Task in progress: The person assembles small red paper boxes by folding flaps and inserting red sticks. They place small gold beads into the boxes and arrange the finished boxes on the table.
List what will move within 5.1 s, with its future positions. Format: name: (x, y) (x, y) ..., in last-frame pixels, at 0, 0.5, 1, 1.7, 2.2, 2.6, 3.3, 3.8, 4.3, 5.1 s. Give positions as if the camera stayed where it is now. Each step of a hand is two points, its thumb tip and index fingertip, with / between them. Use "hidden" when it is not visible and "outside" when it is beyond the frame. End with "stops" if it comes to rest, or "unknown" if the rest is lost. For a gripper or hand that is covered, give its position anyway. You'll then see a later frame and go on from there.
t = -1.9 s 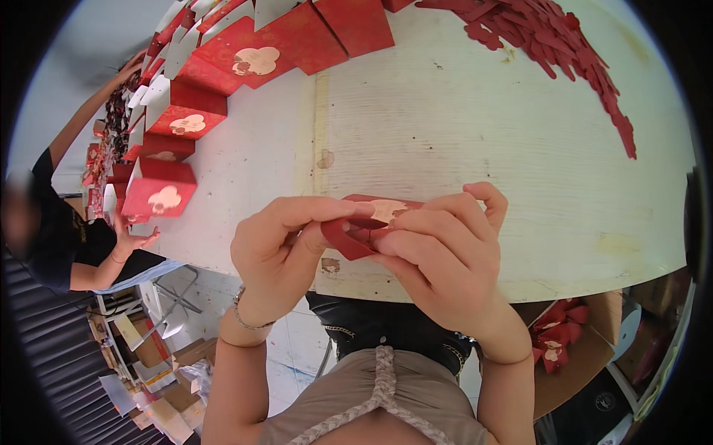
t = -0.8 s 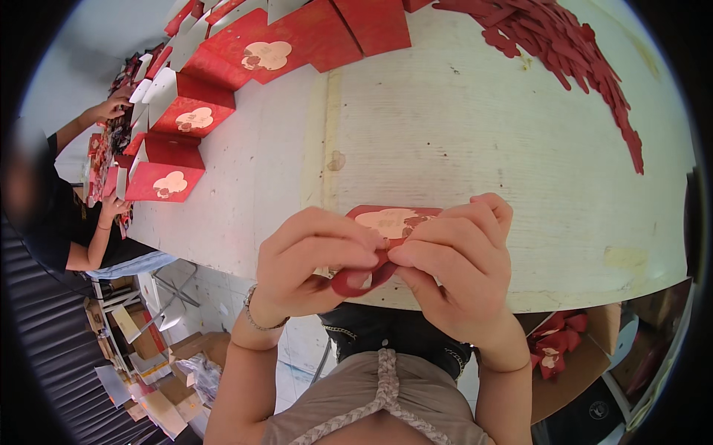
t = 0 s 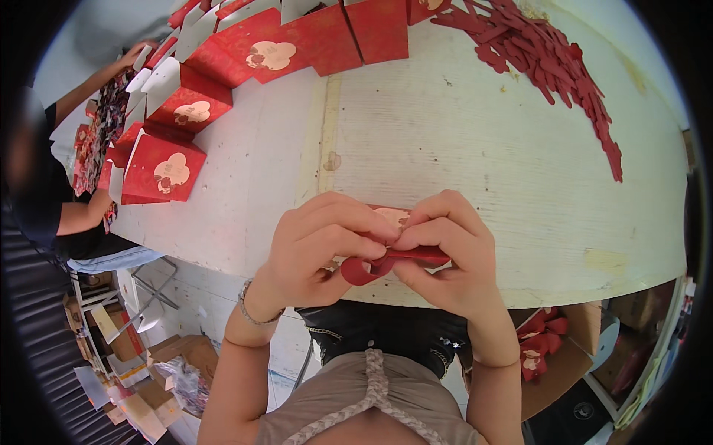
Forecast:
red paper gift box: (394, 231) (408, 244) (396, 258) hidden hidden hidden hidden hidden hidden hidden
red paper gift box: (164, 168) (164, 168) (164, 168) (255, 208) (413, 193) (403, 224) (399, 242) (394, 259) (407, 198) (381, 184)
dark red handle strip: (361, 270) (383, 233) (419, 243) hidden hidden hidden hidden hidden hidden hidden
left hand: (378, 253)/(381, 246) (373, 241)/(354, 182) (387, 257)/(379, 232) (217, 204)/(217, 217) (276, 162)/(291, 102) (376, 231)/(357, 207) (374, 189)/(378, 177) (370, 199)/(382, 202) (394, 195)/(388, 166) (352, 161)/(343, 152)
right hand: (391, 260)/(403, 241) (389, 252)/(389, 225) (411, 259)/(413, 245) (461, 287)/(464, 220) (400, 231)/(468, 128) (411, 238)/(445, 221) (429, 190)/(424, 185) (438, 219)/(426, 224) (436, 207)/(442, 182) (480, 34)/(482, 29)

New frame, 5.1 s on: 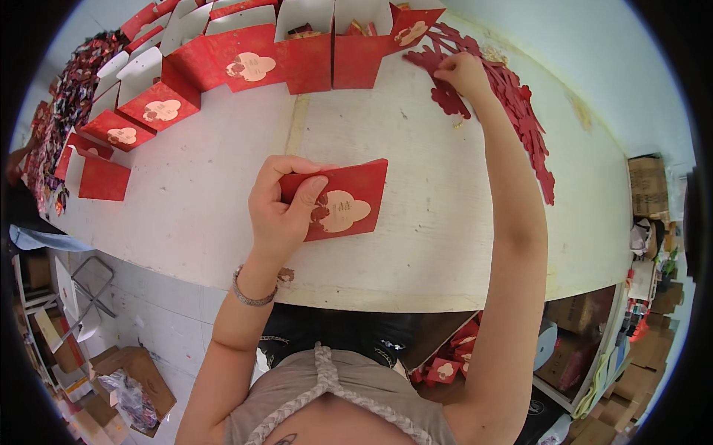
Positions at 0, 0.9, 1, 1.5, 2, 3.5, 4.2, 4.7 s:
red paper gift box: (340, 200) (361, 229) (359, 225) (359, 224) (352, 231) (376, 234) (345, 244) (363, 236)
dark red handle strip: hidden (360, 176) (350, 131) (347, 153) (366, 255) (359, 297) (363, 206) (326, 238)
left hand: (317, 177)/(311, 169) (351, 190)/(345, 172) (348, 189)/(338, 161) (347, 191)/(340, 180) (347, 206)/(351, 196) (348, 237)/(350, 229) (344, 189)/(378, 179) (327, 218)/(335, 217)
right hand: (439, 70)/(442, 65) (376, 166)/(384, 157) (438, 129)/(439, 122) (467, 129)/(466, 122) (364, 225)/(362, 217) (360, 252)/(369, 243) (348, 255)/(385, 255) (346, 257)/(385, 261)

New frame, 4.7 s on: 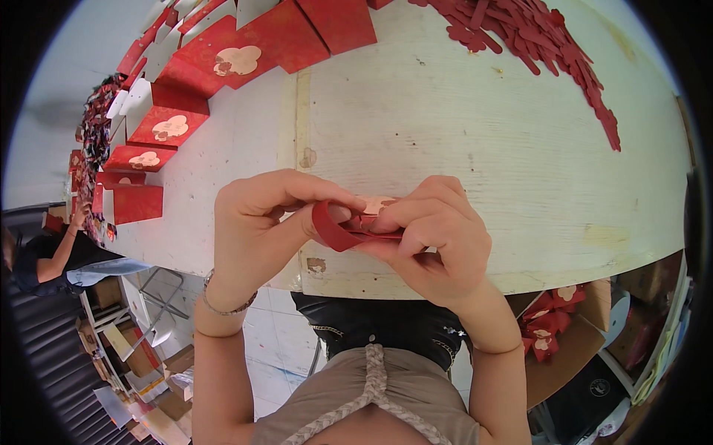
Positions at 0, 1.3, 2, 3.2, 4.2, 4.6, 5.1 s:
red paper gift box: (377, 219) (367, 217) (378, 254) hidden hidden hidden hidden
red paper gift box: (134, 204) (134, 204) (134, 204) (360, 187) (399, 204) (396, 224) (403, 118)
dark red handle strip: (330, 228) (343, 242) (369, 226) hidden hidden hidden hidden
left hand: (329, 203)/(338, 201) (344, 248)/(349, 225) (355, 237)/(353, 227) (324, 289)/(244, 220) (332, 181)/(333, 159) (338, 184)/(345, 172) (379, 200)/(356, 156)
right hand: (361, 246)/(405, 250) (368, 253)/(376, 236) (372, 238)/(392, 243) (354, 259)/(385, 221) (382, 180)/(382, 158) (410, 189)/(387, 191) (382, 198)/(374, 172)

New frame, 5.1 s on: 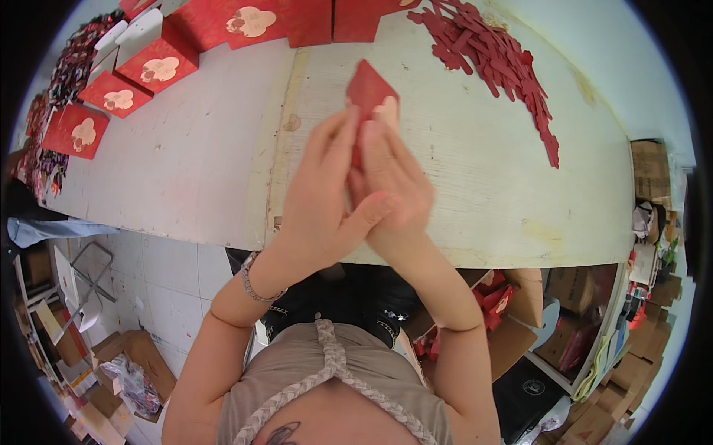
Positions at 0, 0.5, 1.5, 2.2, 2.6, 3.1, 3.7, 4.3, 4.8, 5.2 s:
red paper gift box: (372, 111) (344, 163) (353, 162) (359, 163) (366, 160) (375, 160) (348, 190) (329, 181) stops
dark red handle strip: hidden hidden (347, 84) (377, 147) (374, 198) (383, 208) (385, 82) (330, 155) (326, 194) (331, 195)
left hand: (370, 158)/(357, 120) (329, 124)/(328, 119) (353, 124)/(345, 118) (356, 135)/(361, 120) (353, 144)/(360, 132) (357, 153)/(357, 142) (339, 117)/(387, 101) (329, 134)/(334, 132) (322, 193)/(336, 169) (325, 182)/(345, 169)
right hand: (370, 158)/(372, 134) (470, 40)/(458, 36) (468, 87)/(466, 79) (377, 157)/(388, 147) (371, 159)/(381, 149) (371, 160)/(385, 148) (353, 168)/(376, 153) (352, 185)/(376, 168) (352, 195)/(371, 170) (349, 194)/(366, 169)

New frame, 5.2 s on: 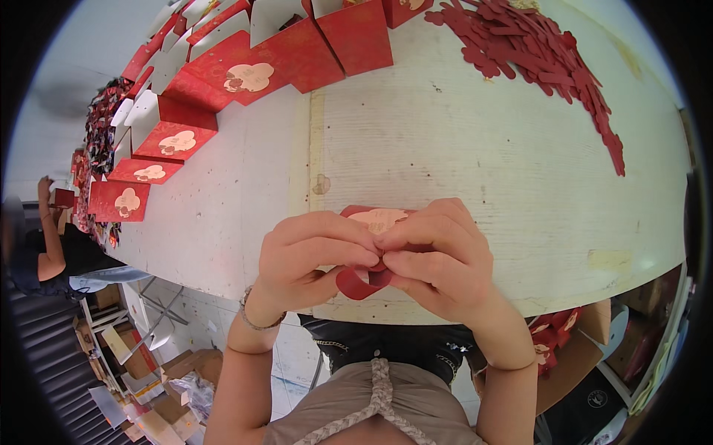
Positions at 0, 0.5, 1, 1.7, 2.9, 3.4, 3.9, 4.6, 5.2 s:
red paper gift box: (379, 228) (398, 241) (395, 249) (412, 262) hidden hidden hidden hidden hidden
red paper gift box: (119, 200) (119, 200) (119, 200) (119, 200) (394, 195) (410, 234) (407, 232) (401, 257) (386, 189)
dark red handle strip: (359, 284) (361, 282) (372, 237) (435, 257) hidden hidden hidden hidden hidden
left hand: (357, 262)/(371, 255) (368, 260)/(368, 257) (368, 251)/(359, 200) (378, 264)/(366, 238) (317, 306)/(295, 179) (351, 263)/(341, 244) (350, 224)/(350, 199) (364, 246)/(366, 235) (353, 196)/(350, 176)
right hand: (380, 277)/(393, 258) (381, 274)/(407, 257) (379, 269)/(390, 232) (430, 255)/(429, 249) (393, 275)/(450, 192) (422, 263)/(429, 246) (414, 224)/(426, 193) (421, 260)/(406, 251) (481, 108)/(463, 100)

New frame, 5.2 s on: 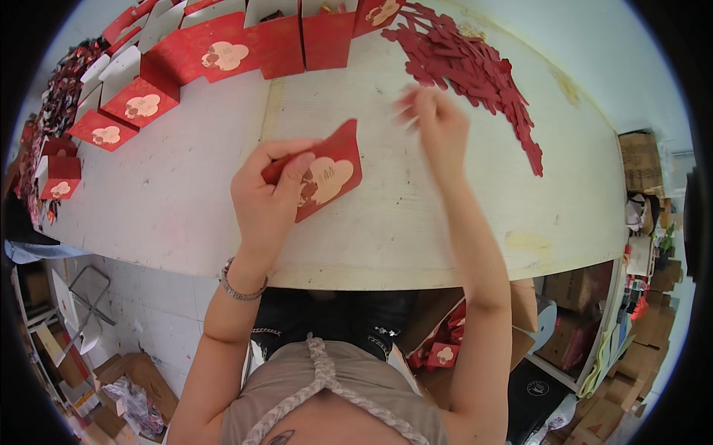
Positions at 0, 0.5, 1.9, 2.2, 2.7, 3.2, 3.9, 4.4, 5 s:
red paper gift box: (321, 176) (311, 189) (313, 209) (308, 213) (309, 213) (311, 211) (311, 204) (326, 196) (315, 193)
dark red handle strip: hidden hidden (308, 118) (312, 124) (334, 126) (358, 189) (373, 163) (304, 276) (317, 290)
left hand: (305, 159)/(304, 143) (297, 146)/(292, 142) (308, 174)/(304, 164) (311, 184)/(305, 174) (314, 193)/(309, 182) (313, 194)/(313, 185) (321, 206)/(316, 193) (322, 220)/(320, 216) (317, 223)/(312, 220)
right hand: (415, 106)/(401, 100) (458, 83)/(455, 78) (337, 205)/(331, 193) (335, 208)/(330, 196) (332, 218)/(331, 204) (339, 214)/(340, 202) (340, 228)/(332, 214) (342, 233)/(340, 229) (338, 239)/(336, 230)

